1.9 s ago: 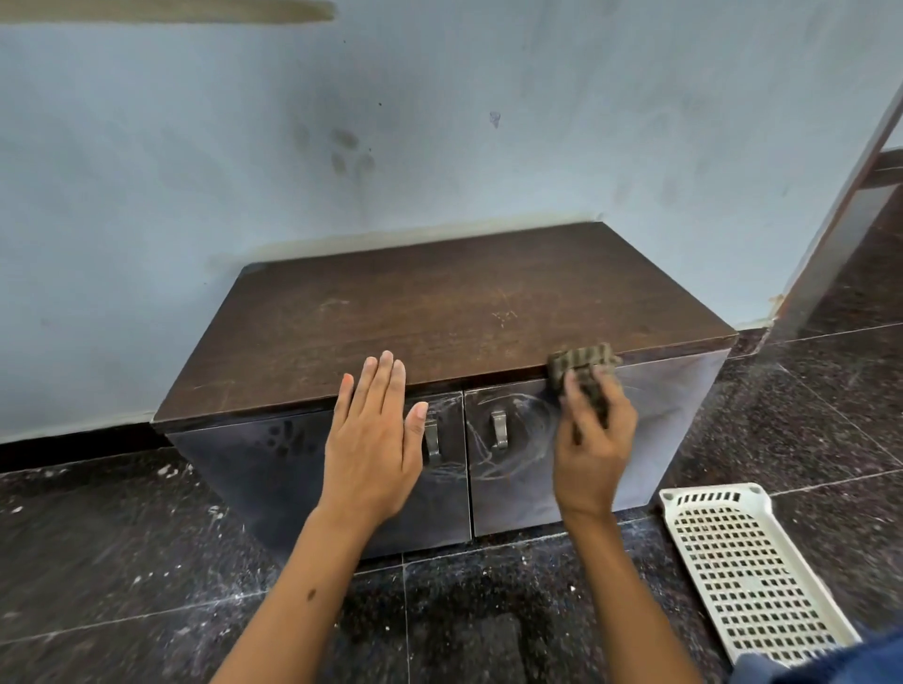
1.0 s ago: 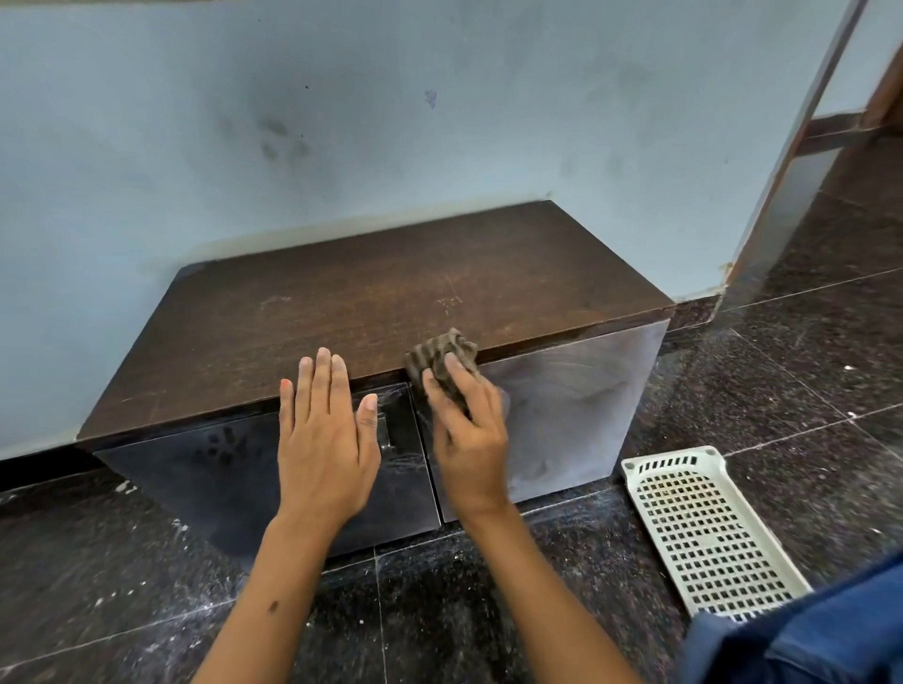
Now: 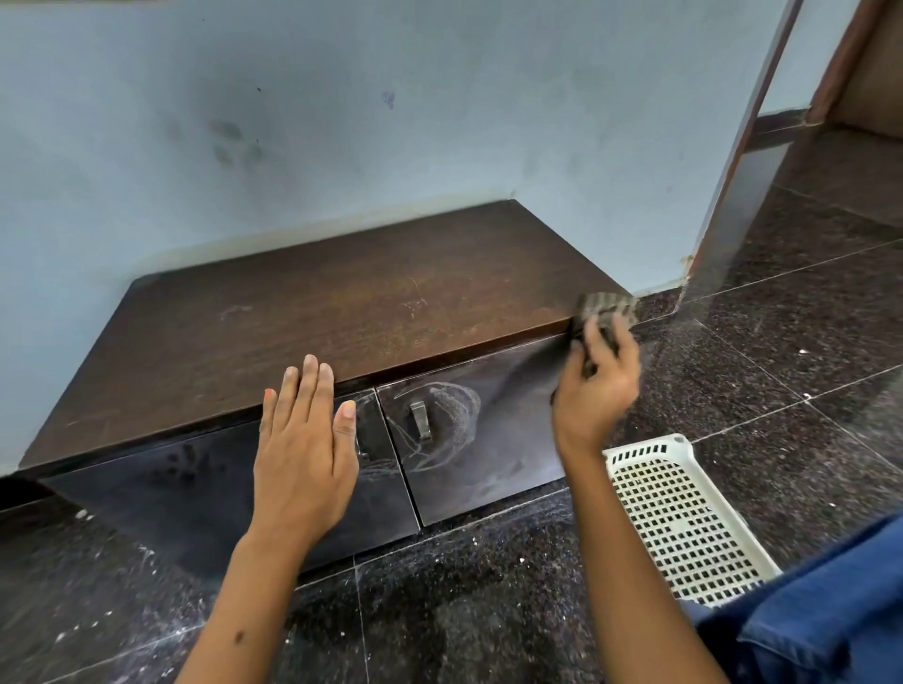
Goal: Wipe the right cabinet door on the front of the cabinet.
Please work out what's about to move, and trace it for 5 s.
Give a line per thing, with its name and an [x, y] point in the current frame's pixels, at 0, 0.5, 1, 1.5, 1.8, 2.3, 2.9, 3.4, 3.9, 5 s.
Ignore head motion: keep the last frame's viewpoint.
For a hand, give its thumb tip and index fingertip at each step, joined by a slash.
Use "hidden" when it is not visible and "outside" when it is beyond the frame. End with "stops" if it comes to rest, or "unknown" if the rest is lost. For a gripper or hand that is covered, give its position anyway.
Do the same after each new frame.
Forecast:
striped olive cleaning cloth: [604, 316] [625, 309] [310, 396] [298, 404] [178, 427] [137, 437] [187, 418] [468, 355] [524, 416] [417, 393]
left hand: [347, 405]/[321, 361] [340, 406]/[321, 360] [189, 448]/[179, 407] [72, 470]/[49, 439] [76, 471]/[52, 442] outside/[12, 454] [60, 449]/[79, 405] [293, 418]/[290, 374] [336, 404]/[327, 363] [362, 437]/[335, 388]
right hand: [574, 343]/[588, 320] [595, 335]/[612, 313] [306, 435]/[298, 407] [292, 445]/[278, 413] [194, 458]/[179, 441] [141, 474]/[128, 455] [196, 454]/[182, 443] [482, 384]/[456, 366] [548, 381]/[535, 376] [417, 425]/[411, 401]

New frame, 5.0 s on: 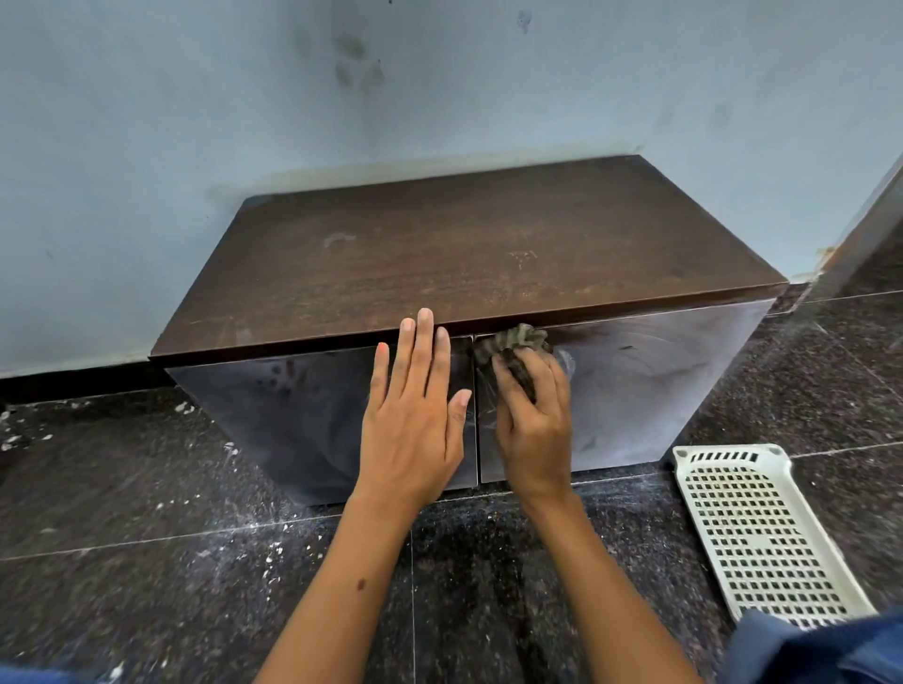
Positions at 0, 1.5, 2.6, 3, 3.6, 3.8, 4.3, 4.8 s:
striped olive cleaning cloth: [514, 348] [523, 363] [509, 349] [492, 363] [507, 348] [494, 366] [483, 432] [485, 394]
left hand: [459, 383]/[435, 329] [486, 411]/[470, 356] [475, 388]/[455, 333] [450, 376]/[428, 319] [452, 373]/[430, 317] [476, 395]/[459, 341] [477, 400]/[459, 352] [489, 402]/[470, 348]
right hand: [509, 382]/[505, 356] [511, 399]/[513, 365] [483, 381]/[495, 344] [467, 381]/[494, 348] [478, 364]/[512, 336] [447, 400]/[481, 358] [463, 426]/[472, 415] [462, 413]/[468, 395]

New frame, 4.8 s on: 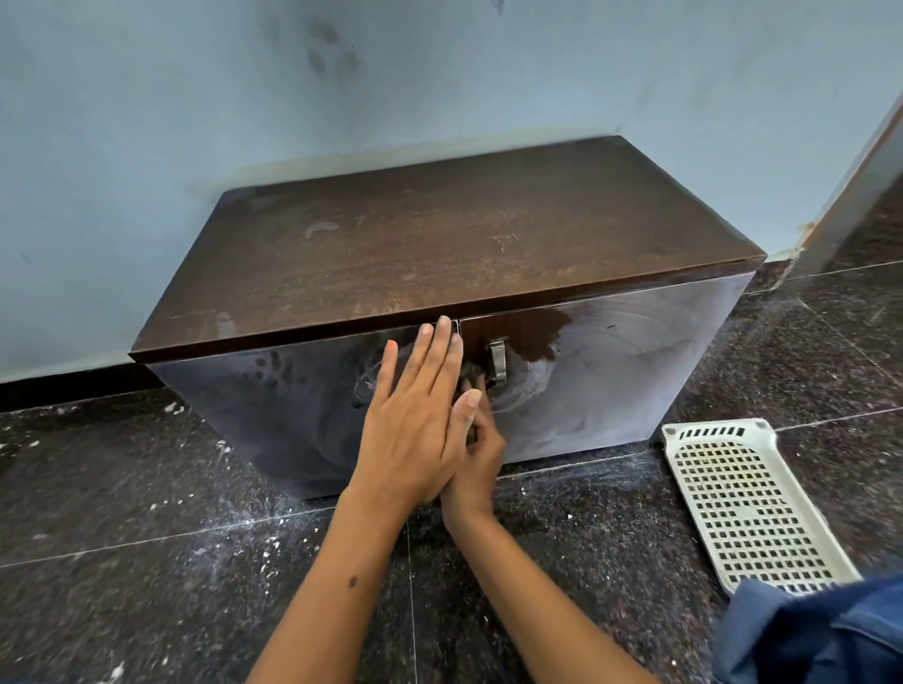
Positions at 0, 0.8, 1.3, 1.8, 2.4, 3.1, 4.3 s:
striped olive cleaning cloth: [473, 378] [532, 371] [531, 380] [563, 332] [613, 327] [594, 305] [637, 352]
left hand: [474, 383]/[455, 332] [483, 404]/[467, 352] [488, 402]/[469, 352] [493, 399]/[473, 344] [495, 403]/[475, 349] [501, 412]/[485, 359] [490, 361]/[464, 297]
right hand: [450, 398]/[456, 381] [519, 407]/[517, 373] [520, 417]/[514, 385] [541, 355]/[554, 323] [585, 348]/[603, 317] [562, 329]/[587, 295] [630, 342]/[670, 320]

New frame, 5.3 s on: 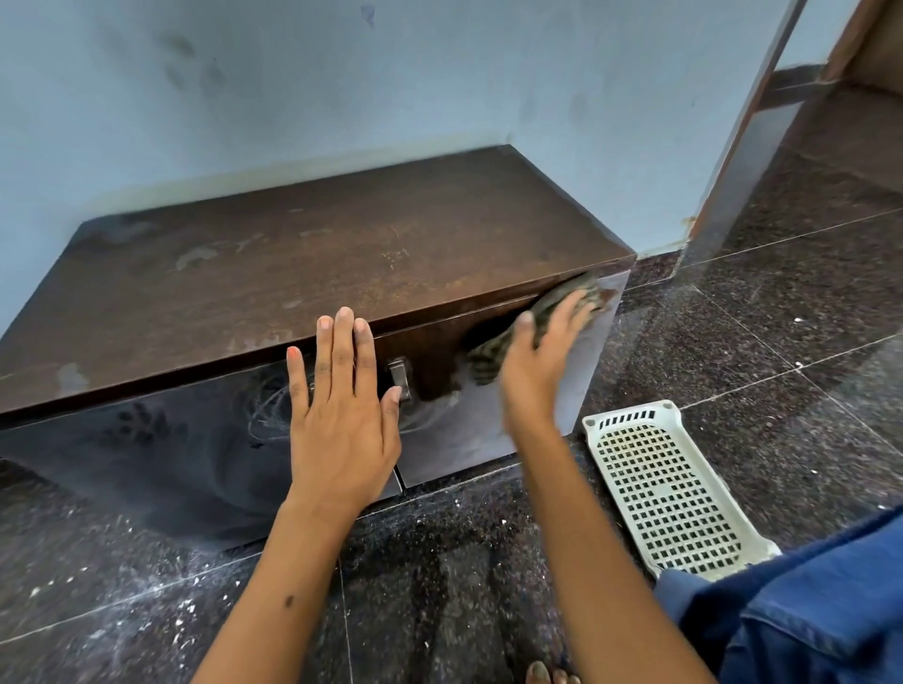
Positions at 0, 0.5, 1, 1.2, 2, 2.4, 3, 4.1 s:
striped olive cleaning cloth: [536, 322] [508, 335] [511, 343] [580, 325] [457, 357] [468, 355] [496, 414] [497, 348]
left hand: [390, 382]/[353, 320] [389, 382]/[354, 319] [397, 381]/[355, 320] [394, 381]/[353, 320] [400, 445]/[391, 374] [402, 442]/[392, 374] [397, 439]/[389, 381] [462, 316]/[501, 367]
right hand: [525, 310]/[585, 284] [499, 324]/[555, 293] [496, 337]/[555, 302] [579, 316]/[634, 293] [420, 377]/[467, 344] [437, 371]/[479, 336] [510, 407]/[505, 395] [473, 387]/[503, 348]

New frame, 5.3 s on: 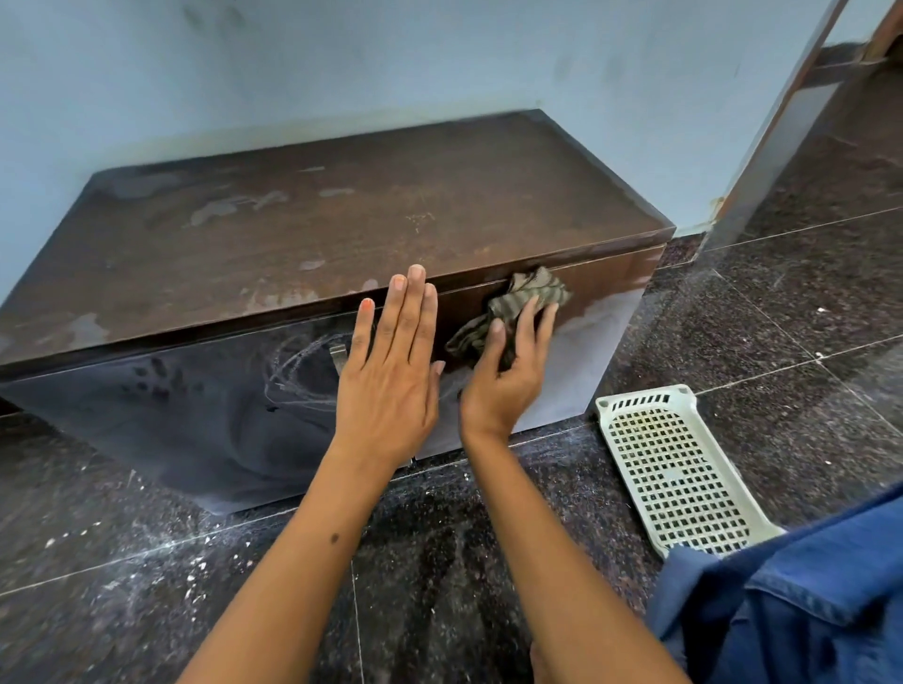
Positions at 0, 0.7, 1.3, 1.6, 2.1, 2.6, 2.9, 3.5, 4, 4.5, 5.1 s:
striped olive cleaning cloth: [508, 310] [562, 335] [577, 307] [588, 325] [609, 293] [619, 277] [604, 311] [522, 323] [483, 344] [516, 335] [513, 360]
left hand: [433, 356]/[419, 280] [440, 339]/[424, 265] [452, 339]/[427, 267] [451, 340]/[425, 269] [456, 342]/[424, 273] [460, 341]/[426, 271] [464, 339]/[425, 272] [421, 393]/[413, 328] [420, 395]/[414, 328] [439, 394]/[424, 329] [437, 396]/[427, 333]
right hand: [499, 320]/[533, 298] [576, 335]/[600, 325] [589, 311]/[614, 295] [607, 325]/[626, 314] [625, 298]/[649, 282] [625, 284]/[651, 266] [623, 312]/[644, 298] [520, 334]/[553, 310] [468, 364]/[496, 334] [503, 355]/[535, 326] [518, 357]/[536, 350]

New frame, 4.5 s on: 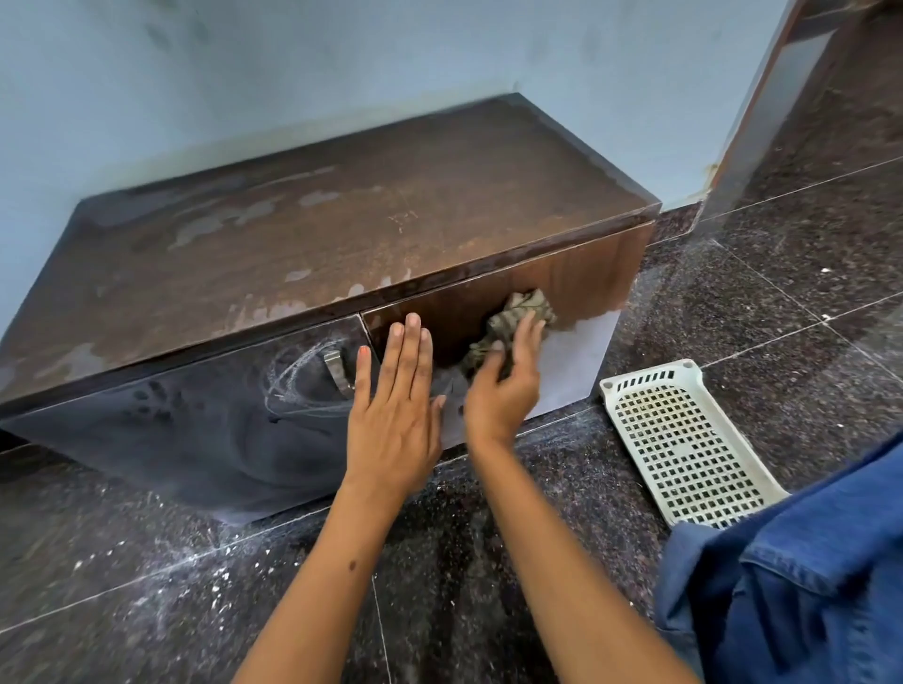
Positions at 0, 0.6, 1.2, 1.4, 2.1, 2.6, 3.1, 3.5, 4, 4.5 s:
striped olive cleaning cloth: [509, 326] [509, 351] [525, 357] [527, 305] [537, 353] [535, 370] [555, 348] [569, 285] [569, 306] [586, 299]
left hand: [436, 392]/[416, 329] [435, 394]/[419, 332] [435, 394]/[418, 331] [433, 396]/[417, 334] [436, 392]/[417, 332] [439, 391]/[419, 331] [449, 388]/[421, 330] [450, 391]/[422, 331] [462, 383]/[437, 321] [466, 383]/[439, 322]
right hand: [498, 348]/[527, 316] [513, 348]/[531, 339] [538, 345]/[548, 342] [530, 308]/[550, 296] [548, 342]/[561, 336] [541, 360]/[558, 353] [566, 343]/[577, 337] [566, 295]/[587, 282] [573, 309]/[590, 300] [590, 309]/[606, 299]

